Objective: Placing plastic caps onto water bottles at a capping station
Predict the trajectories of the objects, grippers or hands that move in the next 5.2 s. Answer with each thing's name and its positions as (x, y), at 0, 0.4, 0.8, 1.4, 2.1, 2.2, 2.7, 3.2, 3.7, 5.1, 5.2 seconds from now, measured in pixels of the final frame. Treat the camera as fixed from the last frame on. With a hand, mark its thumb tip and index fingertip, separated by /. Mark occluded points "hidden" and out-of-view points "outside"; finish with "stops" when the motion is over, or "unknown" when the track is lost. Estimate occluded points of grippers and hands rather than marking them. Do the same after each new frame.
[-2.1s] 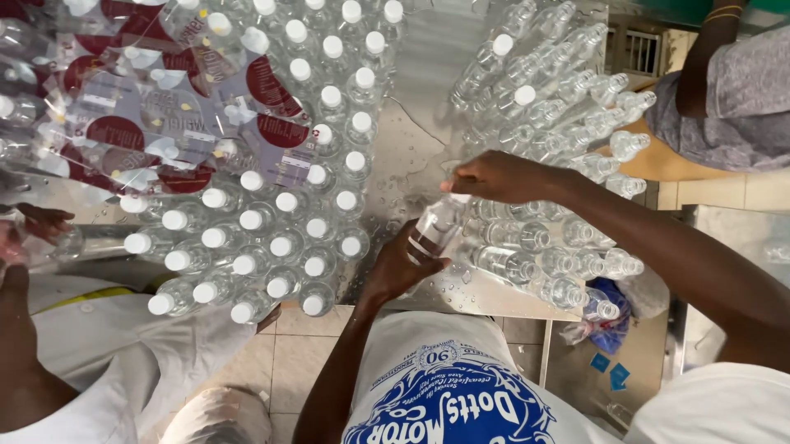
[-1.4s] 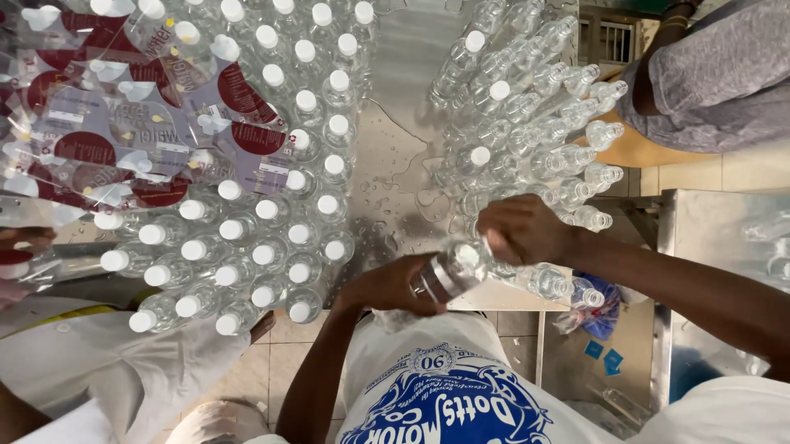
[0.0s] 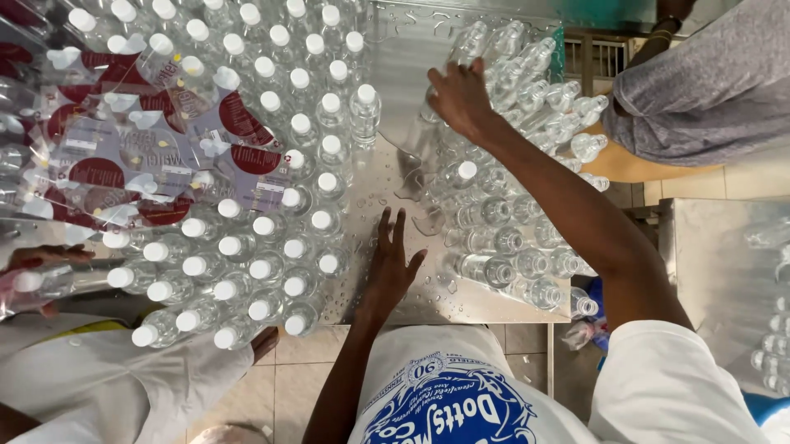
clear water bottle with white cap: (438, 101) (409, 207) (426, 235) (441, 293) (436, 236) (426, 212) (373, 152) (363, 149) stops
clear water bottle with white cap: (449, 183) (449, 183) (449, 183) (449, 183) (449, 183) (449, 183) (449, 183) (446, 201) (428, 254) (374, 209) (368, 200)
left hand: (425, 249)/(402, 210) (434, 236)/(384, 188) (432, 257)/(414, 210) (440, 329)/(451, 276) (437, 246)/(428, 207) (430, 224)/(418, 190) (448, 230)/(422, 191) (458, 219)/(437, 183) (430, 287)/(423, 245) (401, 213)/(356, 203) (398, 215)/(369, 210)
right hand: (430, 96)/(434, 85) (411, 186)/(413, 170) (443, 210)/(475, 218) (472, 308)/(477, 268) (457, 192)/(487, 219) (444, 169)/(467, 191) (369, 146)/(374, 126) (478, 193)/(467, 170) (450, 246)/(454, 224) (366, 190)/(372, 179) (356, 183)/(356, 168)

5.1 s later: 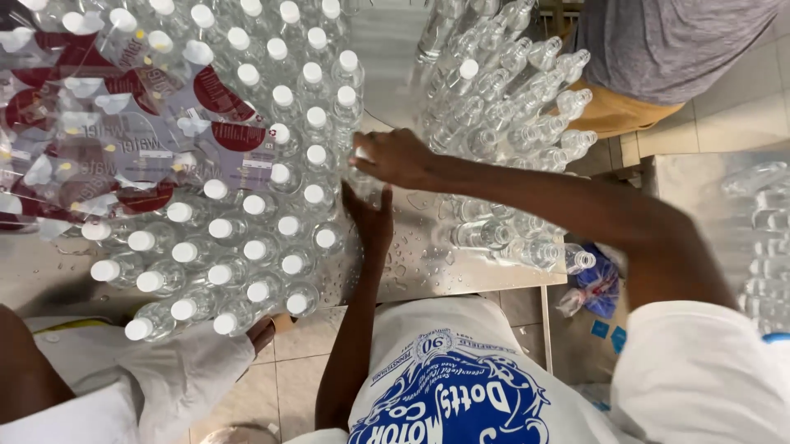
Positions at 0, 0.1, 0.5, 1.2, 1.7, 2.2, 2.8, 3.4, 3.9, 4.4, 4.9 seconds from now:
clear water bottle with white cap: (365, 178) (358, 170) (349, 160) (349, 160) (349, 160) (349, 160) (349, 160) (349, 160) (349, 160) (349, 160) hidden
clear water bottle with white cap: (451, 94) (451, 94) (447, 100) (394, 201) (392, 205) (412, 222) (437, 222) (431, 253) (436, 245) (377, 220) (391, 219)
left hand: (392, 182)/(346, 177) (389, 187)/(359, 186) (378, 186)/(358, 174) (425, 216)/(392, 208) (421, 224)/(400, 219) (429, 254)/(412, 224) (444, 253)/(424, 210) (434, 297)/(432, 254) (427, 291)/(420, 238) (404, 230)/(359, 210) (373, 225)/(364, 204)
right hand: (356, 160)/(360, 149) (344, 154)/(343, 139) (447, 69)/(467, 58) (431, 146)/(427, 136) (416, 170)/(410, 165) (427, 187)/(420, 181) (471, 178)/(469, 180) (462, 224)/(478, 220) (472, 218)/(488, 223) (367, 204)/(372, 190) (422, 213)/(421, 195)

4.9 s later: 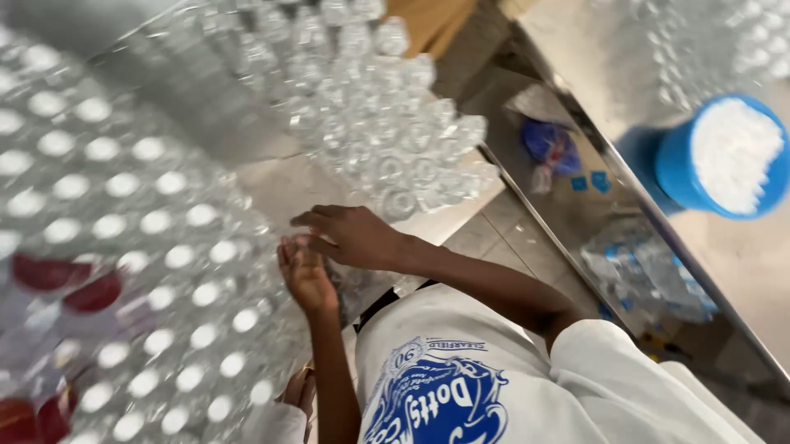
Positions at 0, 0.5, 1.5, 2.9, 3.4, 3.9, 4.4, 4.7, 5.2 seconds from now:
handful of white bottle caps: hidden hidden hidden (753, 120) (751, 135) (744, 136) (695, 164) (582, 217) (429, 310)
white plastic bottle cap: hidden hidden hidden hidden hidden (782, 143) (764, 164) (662, 156) (409, 162)
left hand: (298, 259)/(280, 245) (505, 239)/(500, 225) (744, 157)/(763, 123) (779, 99)/(756, 106) (782, 107)/(760, 118) (769, 113)/(743, 122) (715, 138)/(707, 143) (592, 188)/(582, 190) (406, 290)/(416, 271)
right hand: (306, 239)/(298, 222) (703, 188)/(705, 185) (781, 193)/outside outside outside (785, 140)/(781, 137) (765, 163)/(770, 154) (662, 151)/(656, 146) (403, 171)/(393, 153)

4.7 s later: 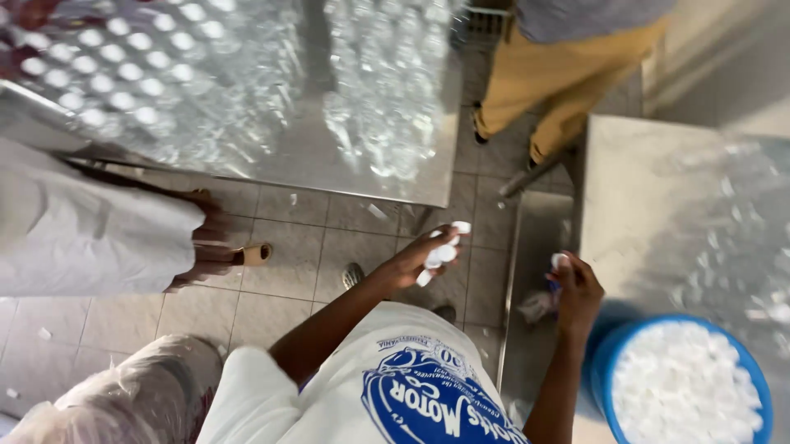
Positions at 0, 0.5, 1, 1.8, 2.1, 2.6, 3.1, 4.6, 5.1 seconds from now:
handful of white bottle caps: (441, 253) (258, 221) (234, 141) (259, 119) (245, 112) (235, 112) (236, 89) (238, 110) (257, 106)
white plastic bottle cap: (560, 261) (301, 90) (295, 90) (275, 81) stops
white plastic bottle cap: hidden hidden hidden (243, 71) (289, 50) (298, 60) hidden (296, 58) (296, 58)
left hand: (457, 229)/(463, 236) (249, 190)/(274, 189) (214, 117)/(233, 107) (257, 80)/(286, 87) (247, 75)/(274, 82) (238, 75)/(264, 80) (232, 56)/(248, 51) (232, 79)/(245, 81) (252, 81)/(260, 83)
right hand: (562, 257)/(566, 253) (299, 99)/(302, 82) (294, 89)/(299, 88) (240, 57)/(237, 50) (282, 43)/(285, 44) (291, 55)/(295, 56) (286, 61)/(285, 44) (280, 39)/(285, 35) (229, 87)/(225, 65)

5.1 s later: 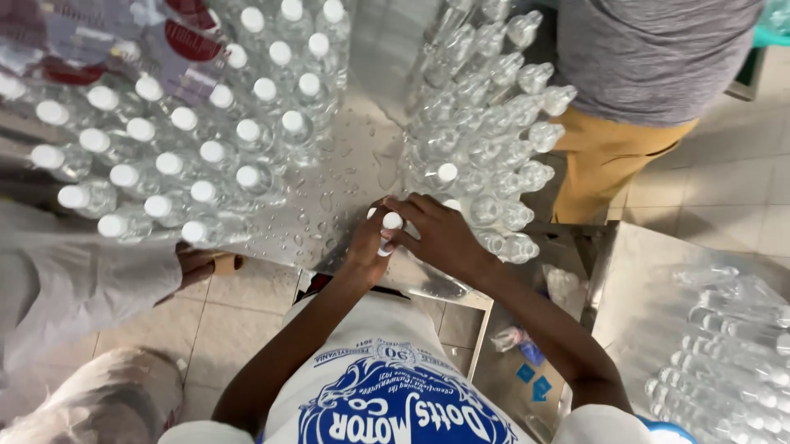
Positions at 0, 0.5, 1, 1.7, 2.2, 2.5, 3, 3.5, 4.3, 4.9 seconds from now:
uncapped clear water bottle: (489, 282) (489, 282) (489, 282) (489, 282) (489, 282) (489, 282) (489, 282) (489, 282) (542, 310) (521, 165)
handful of white bottle caps: (386, 231) (370, 227) (359, 222) (375, 218) (366, 238) (347, 249) (352, 242) (372, 234) (356, 227) (312, 237)
white plastic bottle cap: (393, 221) (451, 135) (456, 133) (451, 139) stops
white plastic bottle cap: hidden hidden hidden (388, 201) (444, 180) (485, 120) stops
left hand: (391, 203)/(395, 205) (374, 196)/(383, 192) (359, 193)/(370, 186) (388, 200)/(395, 204) (383, 225)/(389, 223) (347, 210)/(358, 226) (352, 212)/(370, 227) (373, 205)/(389, 215) (361, 197)/(374, 207) (311, 207)/(325, 213)
right hand: (386, 232)/(385, 201) (446, 144)/(451, 123) (453, 140)/(450, 129) (416, 196)/(414, 159) (443, 198)/(436, 172) (478, 130)/(479, 105) (469, 118)/(466, 114) unknown

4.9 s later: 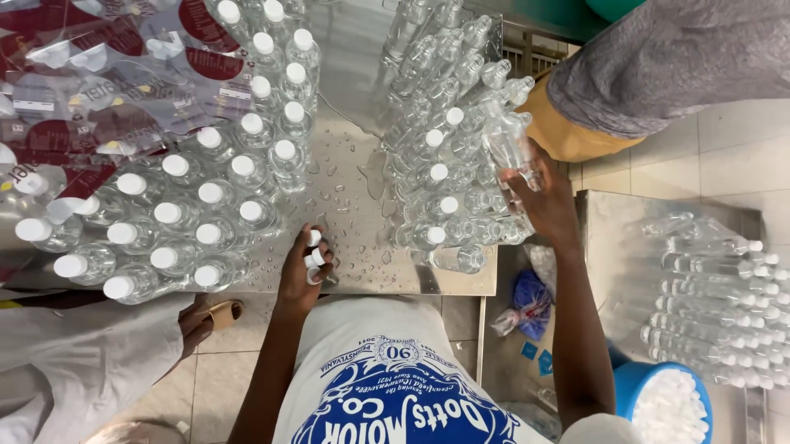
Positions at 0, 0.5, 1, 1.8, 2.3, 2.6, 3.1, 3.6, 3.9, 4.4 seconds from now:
uncapped clear water bottle: (509, 148) (483, 149) (637, 182) (622, 182) (569, 123) (569, 115) (652, 145) (611, 229) (555, 138) (535, 88)
handful of white bottle caps: (314, 257) (293, 259) (314, 253) (330, 258) (318, 264) (316, 264) (321, 262) (350, 247) (331, 260) (296, 279)
left hand: (307, 227)/(322, 230) (285, 231)/(299, 233) (309, 226)/(324, 230) (324, 231)/(339, 234) (308, 238)/(322, 239) (305, 238)/(319, 240) (311, 236)/(328, 237) (347, 219)/(360, 226) (322, 235)/(337, 237) (281, 255)/(297, 254)
right hand: (507, 173)/(526, 137) (484, 171)/(499, 134) (612, 203)/(649, 182) (597, 191)/(627, 170) (564, 131)/(578, 105) (561, 120)/(577, 93) (628, 167)/(662, 141) (587, 238)/(617, 215) (542, 145)/(562, 118) (534, 92)/(545, 68)

